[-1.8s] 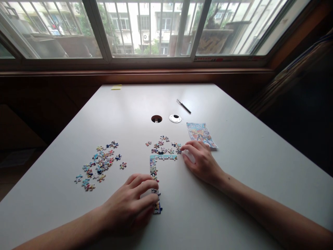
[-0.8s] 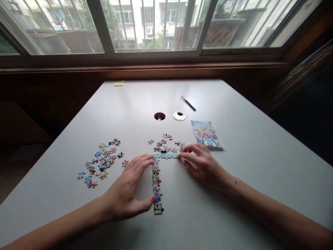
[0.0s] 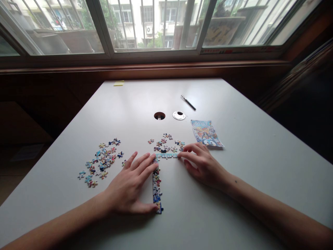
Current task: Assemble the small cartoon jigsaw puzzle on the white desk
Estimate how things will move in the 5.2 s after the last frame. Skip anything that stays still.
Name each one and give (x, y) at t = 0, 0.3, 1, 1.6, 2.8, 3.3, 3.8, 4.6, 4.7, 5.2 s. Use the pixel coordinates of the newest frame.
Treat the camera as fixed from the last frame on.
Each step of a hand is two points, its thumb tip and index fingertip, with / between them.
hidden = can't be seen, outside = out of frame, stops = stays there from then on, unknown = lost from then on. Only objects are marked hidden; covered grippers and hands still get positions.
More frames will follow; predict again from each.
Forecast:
left hand: (156, 209)/(161, 166) (155, 208)/(161, 166) (147, 193)/(145, 200) (145, 194)/(147, 198) (144, 194)/(146, 199) (143, 195)/(144, 200) stops
right hand: (187, 160)/(178, 157) (188, 160)/(178, 156) (191, 159)/(187, 160) stops

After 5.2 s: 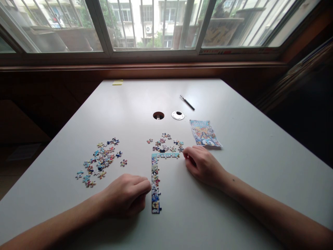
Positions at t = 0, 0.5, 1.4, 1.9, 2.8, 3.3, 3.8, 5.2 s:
dark and tan puzzle piece: (164, 135) (164, 135) (164, 135) (164, 135) (164, 135) (164, 135) (165, 131) (162, 207)
left hand: (141, 194)/(142, 199) (142, 194)/(142, 199) (141, 194)/(141, 199) (141, 194)/(142, 199) (140, 195)/(142, 200) (140, 193)/(142, 197) (140, 194)/(143, 197) (152, 214)/(159, 215)
right hand: (189, 159)/(186, 160) (192, 154)/(185, 149) (190, 156)/(189, 159) (189, 156)/(182, 143) (186, 136)/(180, 137) (171, 135)/(166, 132) (163, 133)/(161, 131) (170, 214)/(166, 217)

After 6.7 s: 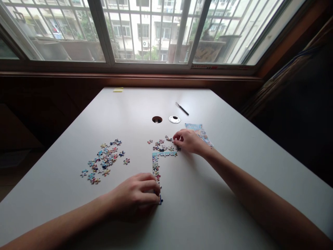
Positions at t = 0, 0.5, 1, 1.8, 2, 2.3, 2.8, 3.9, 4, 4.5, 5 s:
blue, white and orange puzzle piece: (175, 142) (175, 149) (165, 200) stops
right hand: (175, 141)/(174, 141) (174, 153)/(173, 154) (173, 208)/(166, 208) (171, 203)/(171, 211) (171, 203)/(169, 209) (172, 204)/(167, 209) (171, 202)/(171, 209) (171, 204)/(170, 206) (172, 205)/(171, 207) (171, 207)/(175, 208) (175, 166)/(172, 168)

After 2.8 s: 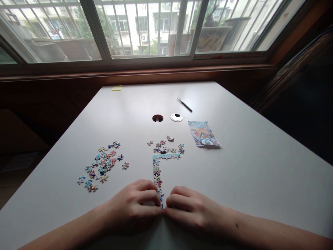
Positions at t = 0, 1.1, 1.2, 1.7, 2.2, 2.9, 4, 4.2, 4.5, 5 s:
dark navy puzzle piece: (163, 152) (163, 152) (163, 152) (163, 152) (163, 152) (163, 151) (171, 208) stops
left hand: (156, 216)/(163, 215) (156, 216)/(163, 216) (156, 215)/(163, 215) (155, 216)/(164, 215) (157, 217)/(165, 215) (157, 216)/(164, 216) (159, 216)/(174, 212) (158, 216)/(175, 211) (159, 218)/(174, 214) (157, 217)/(175, 211)
right hand: (174, 214)/(174, 221) (174, 216)/(173, 218) (175, 217)/(174, 219) (174, 219)/(179, 220) (178, 172)/(175, 173) (164, 151)/(164, 152) (178, 214)/(179, 214) (179, 216)/(181, 218) (180, 215)/(178, 217) (179, 213)/(177, 217)

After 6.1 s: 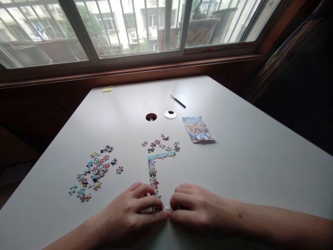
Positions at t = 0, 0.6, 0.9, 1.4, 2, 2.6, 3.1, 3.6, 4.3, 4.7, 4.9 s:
left hand: (155, 220)/(171, 215) (156, 221)/(171, 215) (155, 220)/(171, 214) (156, 219)/(174, 212) (157, 220)/(173, 212) (157, 220)/(174, 213) (156, 220)/(171, 213) (156, 220)/(169, 214) (154, 217)/(164, 216) (154, 215)/(163, 215) (153, 214)/(161, 215)

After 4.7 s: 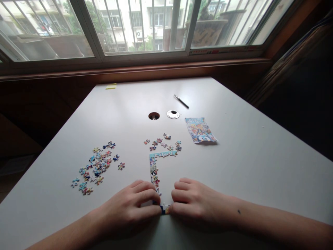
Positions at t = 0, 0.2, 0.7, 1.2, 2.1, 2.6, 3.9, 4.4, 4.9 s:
dark and tan puzzle piece: (167, 136) (167, 136) (167, 136) (167, 136) (167, 136) (170, 136) (177, 209) stops
left hand: (154, 211)/(163, 212) (153, 211)/(161, 212) (152, 211)/(163, 208) (152, 211)/(163, 208) (153, 212)/(160, 209) (154, 211)/(160, 209) (162, 227)/(176, 216) (162, 227)/(176, 216) (161, 222)/(171, 213)
right hand: (177, 210)/(174, 212) (178, 211)/(176, 213) (177, 209)/(174, 210) (177, 209)/(173, 211) (174, 142)/(174, 142) (172, 137)/(173, 139) (189, 217)/(181, 220) (189, 211)/(180, 215) (188, 209)/(181, 212)

